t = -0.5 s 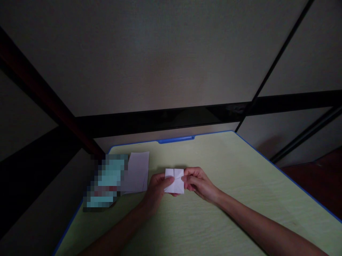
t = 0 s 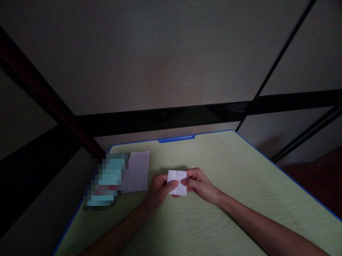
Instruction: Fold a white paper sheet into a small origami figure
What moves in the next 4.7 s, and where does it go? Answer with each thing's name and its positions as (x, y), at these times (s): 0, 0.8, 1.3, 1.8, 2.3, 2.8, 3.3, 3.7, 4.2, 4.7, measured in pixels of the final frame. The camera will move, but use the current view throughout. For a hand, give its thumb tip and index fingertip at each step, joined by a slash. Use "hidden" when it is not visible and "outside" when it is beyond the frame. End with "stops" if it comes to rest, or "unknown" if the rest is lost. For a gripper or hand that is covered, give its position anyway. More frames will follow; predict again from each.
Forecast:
folded white origami paper: (177, 183) (178, 181) (177, 180) (173, 174) (173, 176) stops
left hand: (181, 182)/(183, 187) (180, 181)/(181, 187) (177, 180)/(177, 186) (173, 175)/(172, 180) (177, 179)/(175, 184) (176, 179)/(174, 185) (177, 181)/(175, 186) stops
right hand: (181, 183)/(181, 188) (179, 182)/(180, 188) (181, 178)/(186, 191) (185, 177)/(184, 167) (182, 180)/(179, 172) (183, 180)/(182, 175) (184, 180)/(181, 176) (182, 179)/(180, 176) (180, 175)/(180, 175) (181, 173)/(181, 175)

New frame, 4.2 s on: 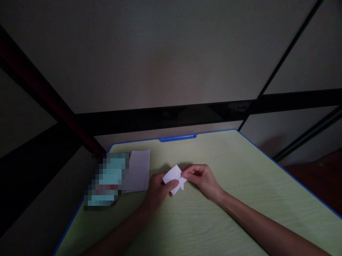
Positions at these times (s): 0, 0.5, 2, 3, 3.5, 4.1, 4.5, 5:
folded white origami paper: (174, 179) (176, 179) (179, 188) (179, 188) (178, 189) (180, 191) (179, 187) (181, 185)
left hand: (180, 181)/(177, 186) (181, 181)/(178, 187) (180, 184)/(180, 190) (183, 184)/(182, 187) (182, 183)/(181, 189) (184, 185)/(179, 192) (184, 183)/(184, 190) (184, 182)/(182, 188)
right hand: (183, 176)/(182, 175) (183, 173)/(184, 175) (181, 177)/(184, 179) (183, 174)/(185, 178) (181, 173)/(184, 178) (179, 181)/(187, 186) (182, 173)/(187, 184) (180, 179)/(186, 188)

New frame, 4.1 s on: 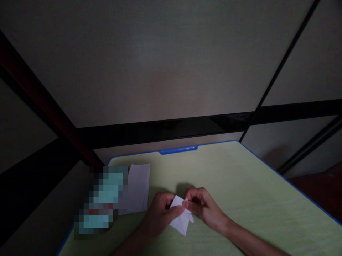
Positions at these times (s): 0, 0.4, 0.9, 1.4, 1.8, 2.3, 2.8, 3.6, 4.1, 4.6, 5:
folded white origami paper: (181, 214) (181, 208) (183, 207) (182, 207) (181, 214) (180, 199) (179, 194) (177, 199) (176, 202) (179, 202) (179, 204)
left hand: (186, 207)/(180, 215) (185, 205)/(185, 212) (185, 203)/(183, 210) (185, 204)/(185, 211) (185, 208)/(184, 217) (183, 199)/(180, 208) (181, 197)/(181, 199) (179, 198)/(178, 202) (180, 199)/(177, 206) (181, 202)/(180, 208) (184, 200)/(181, 208)
right hand: (181, 203)/(189, 208) (184, 192)/(189, 205) (181, 200)/(188, 210) (184, 194)/(190, 212) (183, 197)/(192, 214) (183, 194)/(188, 196) (182, 200)/(186, 181) (185, 201)/(182, 195) (184, 198)/(183, 198) (185, 193)/(188, 197) (183, 194)/(188, 199)

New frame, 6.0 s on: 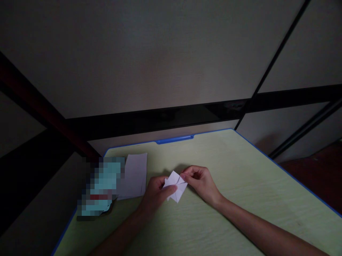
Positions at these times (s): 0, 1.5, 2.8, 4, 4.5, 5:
folded white origami paper: (175, 186) (174, 186) (175, 186) (176, 179) (175, 184) (178, 177)
left hand: (178, 187)/(176, 190) (177, 182)/(175, 190) (178, 185)/(178, 189) (176, 180)/(178, 181) (172, 178)/(173, 181) (175, 182)/(172, 187)
right hand: (181, 175)/(183, 179) (179, 176)/(181, 179) (178, 181)/(184, 192) (179, 176)/(183, 177) (174, 192)/(180, 184) (177, 181)/(181, 176)

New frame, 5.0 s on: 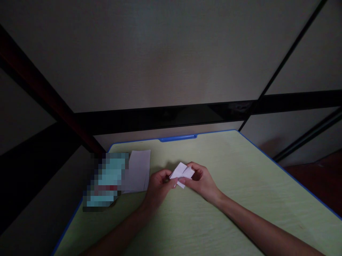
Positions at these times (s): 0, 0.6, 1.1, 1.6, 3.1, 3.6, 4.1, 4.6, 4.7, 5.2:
folded white origami paper: (182, 174) (184, 178) (183, 179) (183, 179) (185, 181) (184, 180) (184, 180) (185, 181) stops
left hand: (178, 179)/(176, 183) (178, 181)/(183, 180) (177, 178)/(177, 180) (178, 177)/(178, 179) (177, 179)/(175, 180) (177, 177)/(173, 178) (176, 177)/(173, 178) (177, 178)/(174, 180) (178, 178)/(175, 180) (183, 179)/(179, 186)
right hand: (181, 178)/(185, 173) (182, 181)/(184, 178) (180, 183)/(182, 182) (180, 181)/(183, 186) stops

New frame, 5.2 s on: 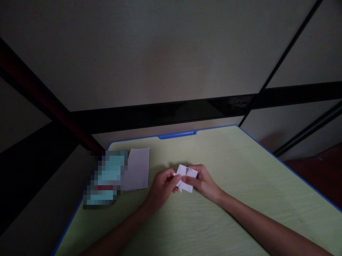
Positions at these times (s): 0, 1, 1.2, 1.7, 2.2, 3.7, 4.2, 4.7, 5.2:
folded white origami paper: (185, 178) (183, 176) (183, 176) (182, 176) (185, 176) (180, 173) (178, 171) (176, 178) (181, 181)
left hand: (182, 176)/(178, 183) (175, 171)/(177, 185) (176, 172)/(176, 184) (175, 174)/(174, 185) (177, 178)/(179, 172) (179, 177)/(173, 174) (176, 176)/(168, 169) (174, 174)/(173, 175) (180, 181)/(178, 182)
right hand: (180, 179)/(184, 184) (181, 179)/(177, 182) (181, 179)/(179, 181) (180, 180)/(177, 180) (183, 178)/(180, 175) (183, 168)/(185, 178) (179, 183)/(182, 173) (184, 173)/(184, 173) (181, 172)/(187, 181)

